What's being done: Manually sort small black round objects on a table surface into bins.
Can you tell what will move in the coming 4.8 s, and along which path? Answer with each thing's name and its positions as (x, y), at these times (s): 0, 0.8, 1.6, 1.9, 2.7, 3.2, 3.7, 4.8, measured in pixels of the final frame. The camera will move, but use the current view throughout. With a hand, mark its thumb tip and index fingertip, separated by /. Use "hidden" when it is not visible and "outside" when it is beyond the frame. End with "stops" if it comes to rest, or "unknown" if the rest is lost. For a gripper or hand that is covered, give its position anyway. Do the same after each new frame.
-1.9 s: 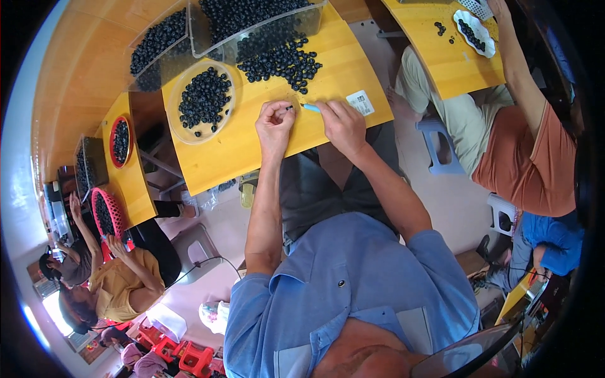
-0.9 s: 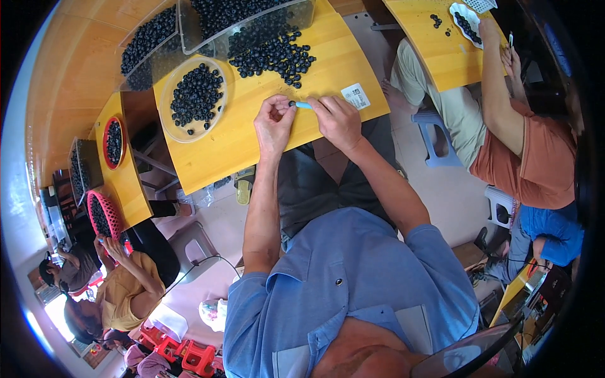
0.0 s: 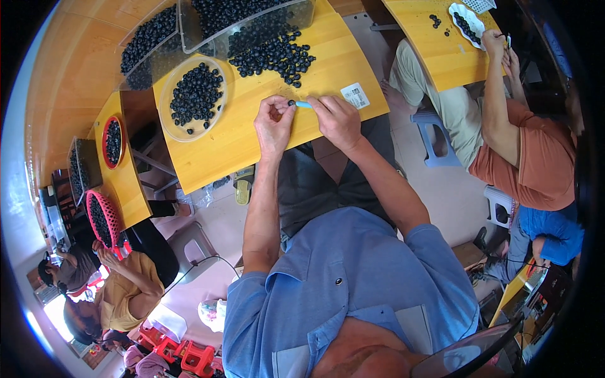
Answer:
small black round piece: hidden hidden hidden hidden (278, 90) (278, 97) (291, 103) (254, 101)
left hand: (293, 106)/(283, 99) (292, 106)/(282, 99) (279, 106)/(275, 99) (208, 98)/(201, 94) (281, 93)/(280, 85) (282, 99)/(279, 94) (293, 106)/(283, 95) (256, 105)/(250, 100)

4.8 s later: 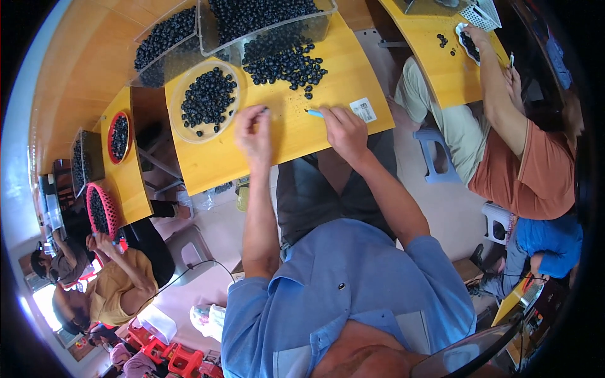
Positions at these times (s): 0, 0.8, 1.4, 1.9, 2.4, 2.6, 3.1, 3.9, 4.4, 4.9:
small black round piece: hidden (290, 92) (291, 90) (293, 94) (296, 112) (298, 116) (300, 117) (301, 116) (301, 117) (278, 112)
left hand: (267, 113)/(262, 107) (289, 95)/(291, 86) (290, 94)/(291, 84) (294, 98)/(295, 88) (298, 116)/(293, 107) (300, 119)/(294, 111) (302, 119)/(295, 110) (302, 118)/(291, 109) (303, 119)/(293, 111) (276, 115)/(272, 110)

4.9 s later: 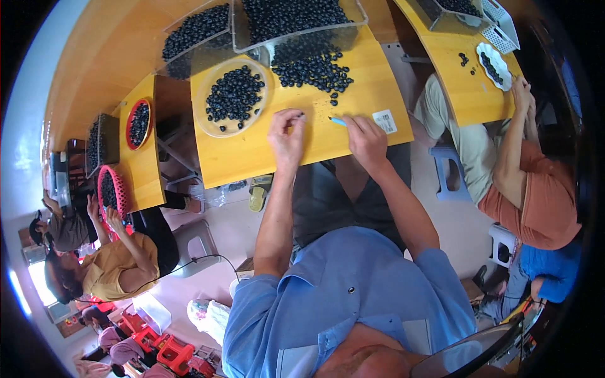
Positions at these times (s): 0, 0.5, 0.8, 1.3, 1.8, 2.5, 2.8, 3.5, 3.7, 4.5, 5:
small black round piece: (334, 102) (334, 102) (327, 103) (316, 117) (320, 121) (320, 123) (313, 120) hidden hidden hidden hidden
small black round piece: (334, 95) (334, 95) (334, 95) (334, 95) (334, 95) (334, 95) (334, 95) (329, 96) (326, 97) (323, 118) (323, 120)
left hand: (298, 118)/(294, 112) (319, 100)/(326, 92) (321, 108)/(329, 100) (318, 121)/(315, 115) (322, 125)/(314, 110) (323, 125)/(315, 114) (316, 125)/(310, 115) (322, 101)/(329, 93) (321, 102)/(325, 92) (323, 122)/(318, 112) (323, 124)/(319, 112)

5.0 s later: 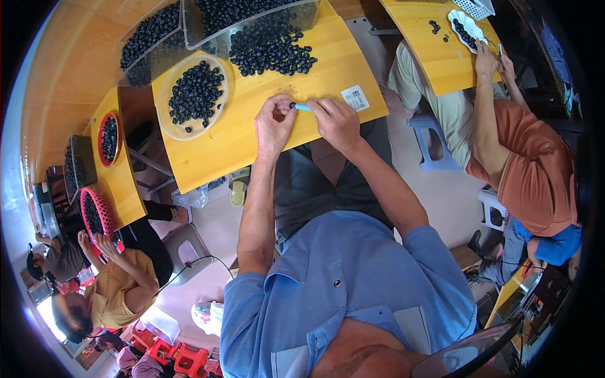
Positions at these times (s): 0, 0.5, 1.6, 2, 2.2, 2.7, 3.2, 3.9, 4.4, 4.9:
small black round piece: hidden hidden (288, 73) (279, 90) (282, 90) (285, 101) (291, 105) (289, 106) (218, 96) hidden
left hand: (293, 109)/(287, 97) (293, 108)/(281, 95) (285, 78)/(289, 70) (278, 93)/(278, 84) (281, 93)/(281, 84) (286, 105)/(282, 98) (293, 108)/(286, 98) (291, 109)/(281, 96) (222, 102)/(216, 96) (284, 74)/(274, 67)

